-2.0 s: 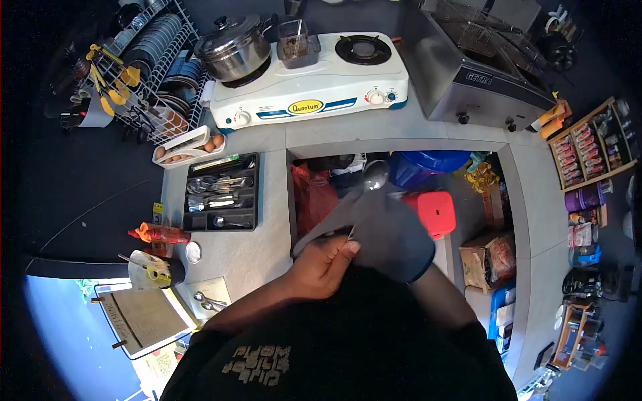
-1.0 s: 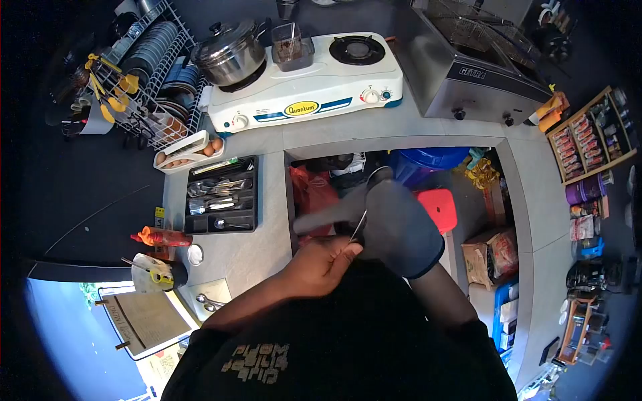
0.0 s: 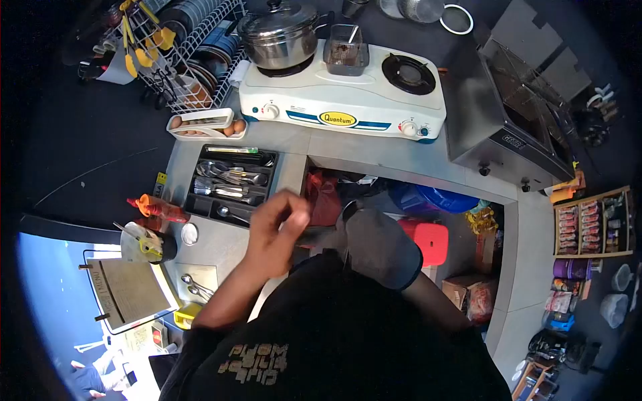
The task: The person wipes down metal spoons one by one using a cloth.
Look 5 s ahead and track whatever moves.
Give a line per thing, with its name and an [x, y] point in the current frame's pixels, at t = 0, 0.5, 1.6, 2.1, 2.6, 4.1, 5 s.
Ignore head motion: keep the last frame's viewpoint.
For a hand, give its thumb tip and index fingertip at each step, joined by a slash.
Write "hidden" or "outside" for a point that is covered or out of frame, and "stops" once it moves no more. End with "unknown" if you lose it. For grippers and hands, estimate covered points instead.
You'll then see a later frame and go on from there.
gray cloth: [379, 247] [360, 255] [358, 265] [365, 268] [365, 259] [390, 222] [411, 217]
metal spoon: [346, 231] [323, 227] hidden hidden hidden [359, 231] [368, 225]
left hand: [306, 213]/[308, 223] [285, 160]/[326, 185] [231, 252]/[316, 216] [303, 384]/[296, 367] [293, 358]/[290, 352] [342, 247]/[330, 260] [349, 248]/[337, 256]
right hand: [347, 242]/[349, 229] [336, 265]/[329, 252] [319, 262]/[317, 243] [324, 266]/[331, 257] [330, 271]/[331, 247] [351, 237]/[362, 198] [356, 224]/[374, 178]

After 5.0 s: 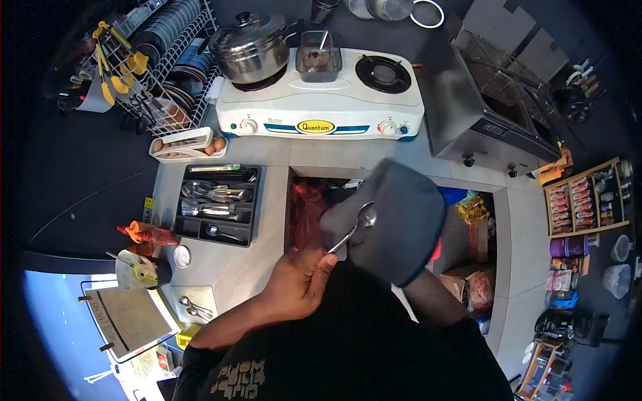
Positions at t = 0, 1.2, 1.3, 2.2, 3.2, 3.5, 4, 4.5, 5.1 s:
gray cloth: [394, 221] [383, 232] [370, 243] [386, 235] [403, 233] [411, 229] [435, 229] [448, 242] [398, 247]
metal spoon: [351, 233] [353, 248] [345, 255] [351, 245] [378, 222] [388, 225] [422, 217] [432, 228] [350, 236]
left hand: [335, 258]/[324, 267] [347, 267]/[335, 275] [347, 267]/[334, 275] [341, 263]/[338, 272] [369, 266]/[359, 275] [384, 262]/[373, 270] [434, 252]/[414, 256] [437, 215]/[433, 209] [334, 225]/[336, 232]
right hand: [340, 233]/[352, 185] [341, 244]/[353, 213] [337, 250]/[347, 219] [335, 248]/[354, 205] [353, 250]/[348, 226] [374, 243]/[372, 225] [422, 228]/[420, 218] [436, 253]/[427, 246] [384, 256]/[376, 247]

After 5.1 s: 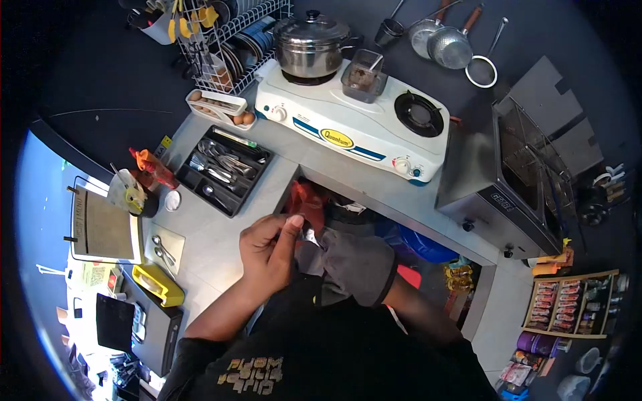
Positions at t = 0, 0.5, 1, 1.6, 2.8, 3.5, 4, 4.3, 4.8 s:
gray cloth: [351, 267] [288, 253] [269, 224] [264, 224] [265, 243] [255, 228] [246, 229] [238, 227] [269, 222]
metal spoon: [310, 237] [256, 223] [249, 218] [257, 210] hidden hidden hidden hidden hidden
left hand: [298, 219]/[299, 227] [250, 231]/[260, 228] [232, 230]/[235, 224] [242, 238]/[246, 233] [251, 254]/[253, 261] [236, 247]/[249, 255] [235, 245]/[246, 252] [234, 244]/[243, 253] [235, 241]/[243, 255]
right hand: [334, 269]/[331, 258] [262, 249]/[264, 244] [257, 213]/[263, 192] [257, 208]/[262, 203] [241, 245]/[241, 214] [232, 227]/[237, 207] [236, 225]/[233, 202] [229, 220]/[224, 192] [237, 244]/[242, 218]

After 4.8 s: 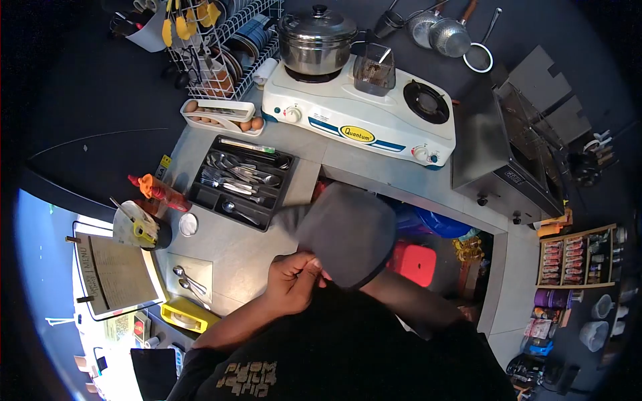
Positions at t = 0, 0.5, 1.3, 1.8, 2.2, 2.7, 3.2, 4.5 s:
gray cloth: [344, 233] [343, 235] [330, 281] [380, 264] [405, 276] [384, 261] [364, 265] [350, 278]
metal spoon: hidden hidden [258, 232] [232, 209] [239, 213] stops
left hand: [319, 260]/[326, 273] [314, 257]/[313, 261] [229, 209]/[231, 207] [213, 195]/[211, 199] [223, 201]/[219, 203] [212, 205]/[208, 210] [197, 270]/[190, 271] [192, 282]/[188, 283]
right hand: [313, 262]/[311, 234] [321, 247]/[322, 227] [306, 290]/[313, 276] [369, 263]/[375, 253] [389, 271]/[402, 256] [363, 270]/[396, 226] [342, 276]/[360, 231] [326, 291]/[353, 241]

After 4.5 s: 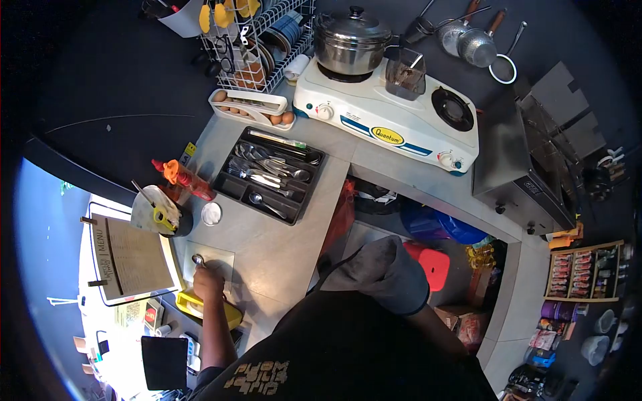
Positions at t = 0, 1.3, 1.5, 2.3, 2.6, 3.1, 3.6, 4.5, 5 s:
gray cloth: [383, 274] [354, 245] [372, 235] [379, 232] [392, 230] [392, 246] [382, 243] [395, 244] [409, 255]
metal spoon: [210, 280] [325, 240] [342, 234] [365, 229] [376, 236] [383, 245] [367, 245] [379, 263] [398, 271]
left hand: [212, 272]/[207, 272] [324, 257]/[325, 253] [335, 258]/[331, 275] [354, 255]/[344, 274] [366, 256]/[357, 276] [372, 259]/[362, 280] [361, 268]/[352, 288] [372, 272]/[359, 288] [384, 279]/[370, 294]
right hand: [360, 285]/[388, 238] [327, 248]/[336, 240] [345, 236]/[354, 227] [360, 238]/[372, 220] [372, 238]/[383, 223] [371, 253]/[383, 239] [352, 250]/[361, 230] [377, 248]/[383, 234] [389, 262]/[394, 243]

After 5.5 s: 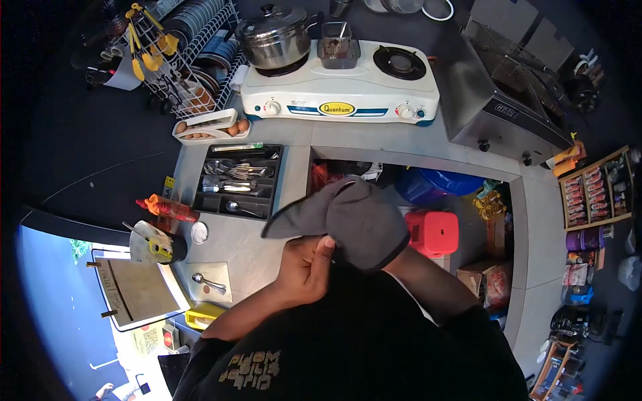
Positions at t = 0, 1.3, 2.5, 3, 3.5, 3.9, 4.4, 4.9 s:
gray cloth: [353, 221] [372, 209] [386, 223] [372, 238] [385, 208] [358, 226] [374, 217] [353, 265]
metal spoon: [329, 223] [343, 216] [354, 225] [364, 203] [358, 226] [347, 244] [365, 221] [340, 237]
left hand: [330, 239]/[323, 262] [333, 239]/[324, 261] [341, 243]/[338, 262] [348, 253]/[340, 268] [348, 260]/[337, 274] [354, 259]/[340, 275] [351, 248]/[339, 269] [351, 208]/[352, 204]
right hand: [336, 221]/[346, 197] [346, 223]/[358, 198] [351, 225]/[359, 213] [341, 232]/[353, 220] [363, 218]/[370, 200] [349, 225]/[361, 211] [362, 222]/[374, 210] [329, 275]/[332, 268]

